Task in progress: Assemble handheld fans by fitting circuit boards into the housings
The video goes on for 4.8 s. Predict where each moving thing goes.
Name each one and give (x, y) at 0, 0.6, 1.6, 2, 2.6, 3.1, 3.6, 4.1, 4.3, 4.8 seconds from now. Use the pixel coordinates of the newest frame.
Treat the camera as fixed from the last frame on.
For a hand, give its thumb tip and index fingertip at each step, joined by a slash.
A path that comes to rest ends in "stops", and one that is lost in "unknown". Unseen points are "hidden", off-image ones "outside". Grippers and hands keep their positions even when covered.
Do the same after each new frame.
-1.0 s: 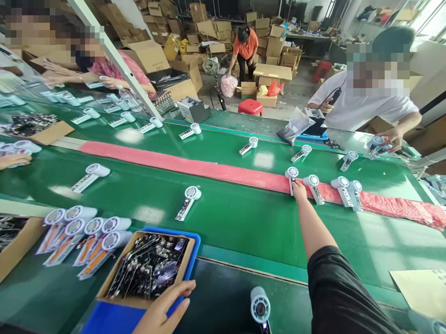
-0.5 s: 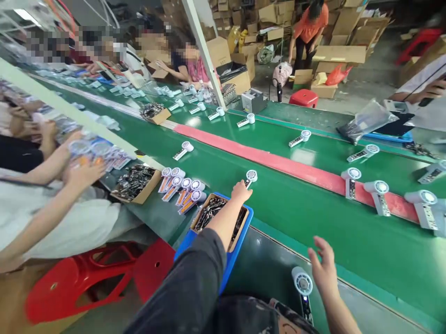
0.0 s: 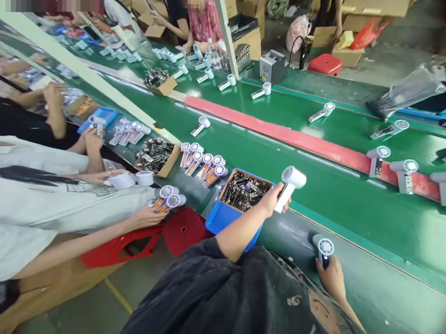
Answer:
white handheld fan with circuit board: (289, 186) (300, 226) (308, 242) (310, 251) (295, 239) (293, 237) (294, 238) (295, 243) (294, 244) (289, 249)
white handheld fan with circuit board: (324, 251) (334, 229) (343, 249) (344, 247) (328, 245) (324, 242) (327, 247) (328, 252) (329, 255) (321, 260)
left hand: (288, 192)/(292, 201) (299, 239)/(304, 226) (312, 266)/(313, 237) (316, 284)/(320, 239) (299, 261)/(301, 234) (293, 262)/(297, 233) (294, 261)/(294, 231) (294, 269)/(296, 236) (292, 269)/(294, 235) (287, 276)/(290, 240)
right hand: (317, 257)/(324, 256) (328, 250)/(322, 232) (337, 278)/(334, 249) (330, 278)/(329, 250) (316, 270)/(316, 244) (318, 275)/(316, 236) (320, 275)/(313, 240) (323, 286)/(317, 249) (321, 287)/(319, 253) (308, 294)/(309, 257)

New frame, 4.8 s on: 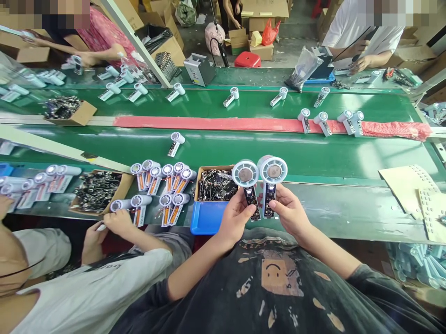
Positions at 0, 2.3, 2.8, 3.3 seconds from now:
white handheld fan with circuit board: (248, 185) hidden hidden (353, 159)
white handheld fan with circuit board: (271, 181) hidden hidden outside
right hand: (268, 203)/(264, 183) (147, 229)/(181, 239) unknown

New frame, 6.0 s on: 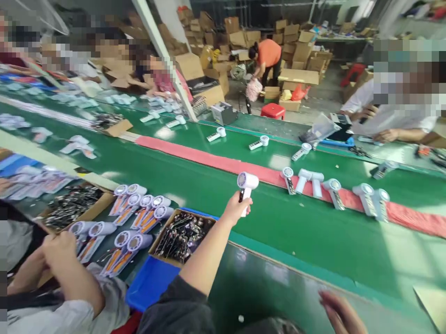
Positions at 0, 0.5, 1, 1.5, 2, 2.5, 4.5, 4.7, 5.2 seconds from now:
lavender handheld fan with circuit board: (246, 190) (311, 275) (323, 294) (313, 299) (324, 325) (313, 305) (258, 274) stops
fan housing with orange battery: (130, 251) (130, 251) (130, 251) (130, 251) (130, 251) (130, 251) (130, 251) (132, 249) (139, 272)
left hand: (252, 196)/(251, 196) (322, 325)/(314, 278) outside/(333, 312) outside outside outside (119, 271)/(120, 263) (125, 268)/(126, 257) (135, 292)/(140, 286)
right hand: (317, 265)/(310, 255) (353, 333)/(327, 286) outside/(347, 323) outside outside outside outside/(227, 330) (156, 333)/(175, 314) (185, 297)/(191, 288)

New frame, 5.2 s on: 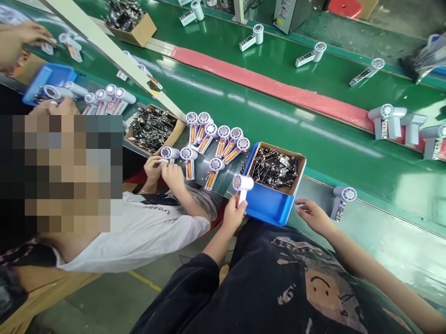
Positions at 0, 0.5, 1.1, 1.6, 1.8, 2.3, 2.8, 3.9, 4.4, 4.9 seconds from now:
fan housing with orange battery: (241, 188) (254, 200) (252, 201) (265, 198) (270, 196) stops
fan housing with orange battery: (238, 149) (238, 149) (238, 149) (238, 149) (238, 149) (238, 149) (238, 149) (250, 208) (255, 207) (260, 206)
small black circuit board: hidden (284, 169) (294, 213) (319, 232) (334, 237) (344, 246) (315, 231) (312, 230) (296, 230) (279, 229)
left hand: (245, 200)/(243, 197) (263, 213)/(255, 202) (254, 215)/(252, 208) (276, 200)/(272, 194) (280, 205)/(274, 196) (266, 199)/(265, 188) (255, 175)/(260, 170) (251, 203)/(243, 198) unknown
right hand: (295, 208)/(293, 203) (283, 173)/(285, 173) (292, 210)/(293, 210) (320, 231)/(317, 228) (334, 237)/(331, 233) (345, 245)/(341, 244) (316, 229)/(317, 232) (312, 227)/(310, 227) unknown

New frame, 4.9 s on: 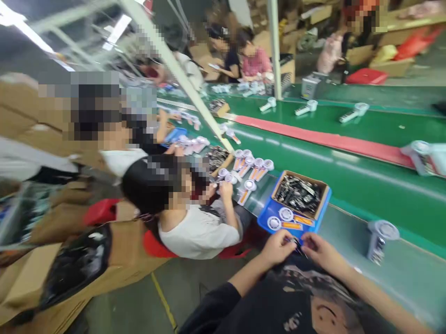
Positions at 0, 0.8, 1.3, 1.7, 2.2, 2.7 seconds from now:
small black circuit board: (296, 244) (266, 209) (271, 226) (279, 227) (274, 225) (273, 225)
left hand: (293, 235)/(291, 238) (273, 212)/(272, 209) (273, 232)/(277, 225) (282, 228)/(278, 228) (275, 227)/(279, 228) (274, 227)/(277, 227)
right hand: (300, 243)/(298, 242) (296, 214)/(292, 214) (287, 235)/(284, 234) (287, 237)/(285, 238) (300, 226)/(301, 229) (302, 234)/(300, 231)

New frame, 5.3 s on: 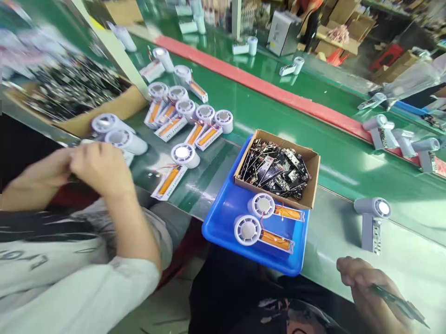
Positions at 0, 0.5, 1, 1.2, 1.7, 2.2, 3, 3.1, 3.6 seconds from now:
lavender handheld fan with circuit board: (373, 221) (373, 221) (373, 221) (373, 221) (366, 217) (427, 265) stops
fan housing with orange battery: (260, 235) (260, 235) (260, 235) (260, 235) (260, 235) (260, 235) (264, 236) (264, 236) (264, 243)
small black circuit board: (397, 304) (364, 286) (333, 247) (318, 279) (322, 285) (226, 266) (250, 233) (257, 226) (251, 216)
right hand: (365, 288)/(357, 289) (368, 290)/(345, 269) (344, 255)/(325, 258) (320, 305)/(309, 287) (365, 237)/(375, 226) (367, 279)/(379, 260) (280, 234)/(276, 237) (280, 240)/(277, 243) (285, 252)/(281, 252)

